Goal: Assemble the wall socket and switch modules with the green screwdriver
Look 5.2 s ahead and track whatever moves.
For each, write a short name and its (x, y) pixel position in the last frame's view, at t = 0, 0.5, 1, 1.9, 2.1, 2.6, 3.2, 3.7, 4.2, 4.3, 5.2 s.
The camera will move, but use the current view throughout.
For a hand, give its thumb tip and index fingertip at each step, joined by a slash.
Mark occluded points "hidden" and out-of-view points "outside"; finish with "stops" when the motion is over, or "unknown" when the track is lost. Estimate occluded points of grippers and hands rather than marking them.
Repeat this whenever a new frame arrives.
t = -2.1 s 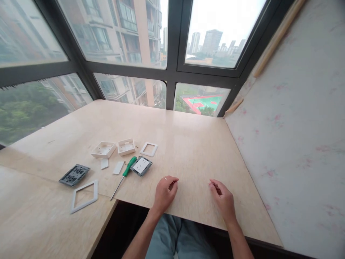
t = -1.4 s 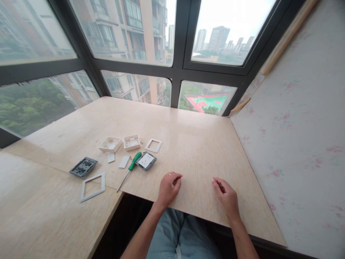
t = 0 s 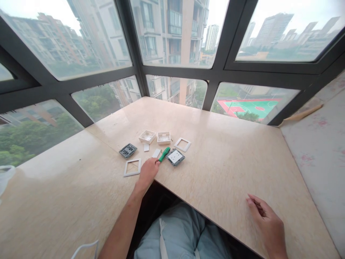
green-handled screwdriver: (160, 160) (162, 154) (231, 191) (255, 213) (255, 213) (254, 213) (250, 208) stops
white plastic mounting box: (164, 137) (164, 137) (164, 137) (176, 139) (198, 159) (221, 190) stops
left hand: (158, 162)/(160, 163) (159, 160)/(161, 159) (202, 185)/(204, 178) (177, 148)/(177, 127) (196, 170)/(200, 144) (219, 204)/(226, 175) (202, 180)/(204, 173) (217, 188)/(217, 193) (190, 168)/(191, 172) (185, 171)/(182, 176) (178, 164)/(172, 149)
right hand: (249, 201)/(248, 197) (247, 198)/(247, 195) (230, 180)/(231, 177) (252, 197)/(248, 192) stops

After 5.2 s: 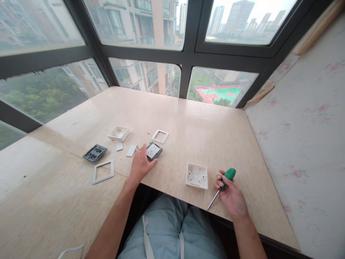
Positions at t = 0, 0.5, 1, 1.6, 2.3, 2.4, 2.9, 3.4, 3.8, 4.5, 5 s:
green-handled screwdriver: (223, 186) (222, 186) (222, 177) stops
gray socket module with white face: (153, 151) (152, 148) (172, 162) (188, 173) (188, 186) (189, 190) (194, 183) (200, 182) (199, 176) (198, 172) (198, 172)
left hand: (156, 158)/(148, 144) (150, 152)/(150, 146) (175, 168)/(165, 151) (198, 182)/(180, 155) (195, 199)/(180, 169) (195, 202)/(180, 172) (204, 200)/(186, 167) (194, 196)/(191, 165) (194, 189)/(196, 161) (196, 189)/(194, 161) (194, 187)/(193, 161)
right hand: (222, 176)/(221, 171) (222, 177)/(221, 172) (218, 170)/(220, 162) (216, 166)/(223, 160) (198, 203)/(199, 177) (199, 202)/(197, 179) (203, 197)/(203, 172) (206, 195)/(212, 169) (205, 189)/(209, 165) (204, 188)/(206, 163) (205, 189)/(205, 166)

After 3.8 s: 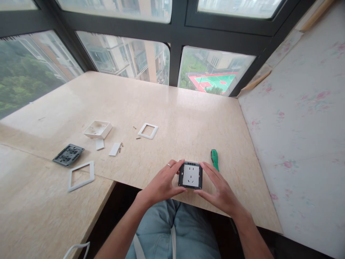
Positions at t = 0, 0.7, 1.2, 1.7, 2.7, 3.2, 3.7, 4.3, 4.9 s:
white plastic mounting box: (188, 163) (189, 174) stops

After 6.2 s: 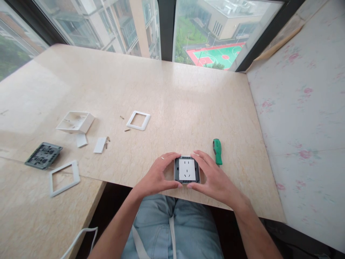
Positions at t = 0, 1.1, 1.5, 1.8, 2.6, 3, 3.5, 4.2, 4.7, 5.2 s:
left hand: (182, 186)/(181, 156) (181, 179)/(180, 153) (178, 171)/(179, 152) (177, 170)/(181, 153) (177, 171)/(179, 154) (178, 171)/(178, 155) (182, 187)/(178, 154) stops
right hand: (189, 183)/(189, 155) (190, 183)/(191, 153) (190, 183)/(187, 158) (191, 183)/(187, 159) (197, 176)/(190, 158) stops

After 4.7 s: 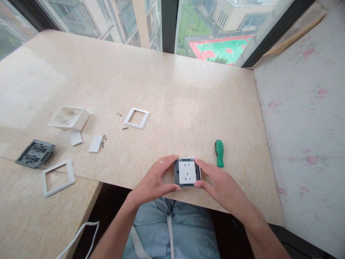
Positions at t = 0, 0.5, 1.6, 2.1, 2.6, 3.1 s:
left hand: (181, 188)/(179, 156) (183, 190)/(179, 156) (172, 188)/(172, 158) (171, 190)/(172, 168) (171, 190)/(174, 172) (171, 189)/(173, 170)
right hand: (197, 179)/(192, 160) (198, 179)/(194, 159) (192, 189)/(192, 165) (191, 189)/(193, 166) (190, 191)/(193, 170) (191, 190)/(194, 170)

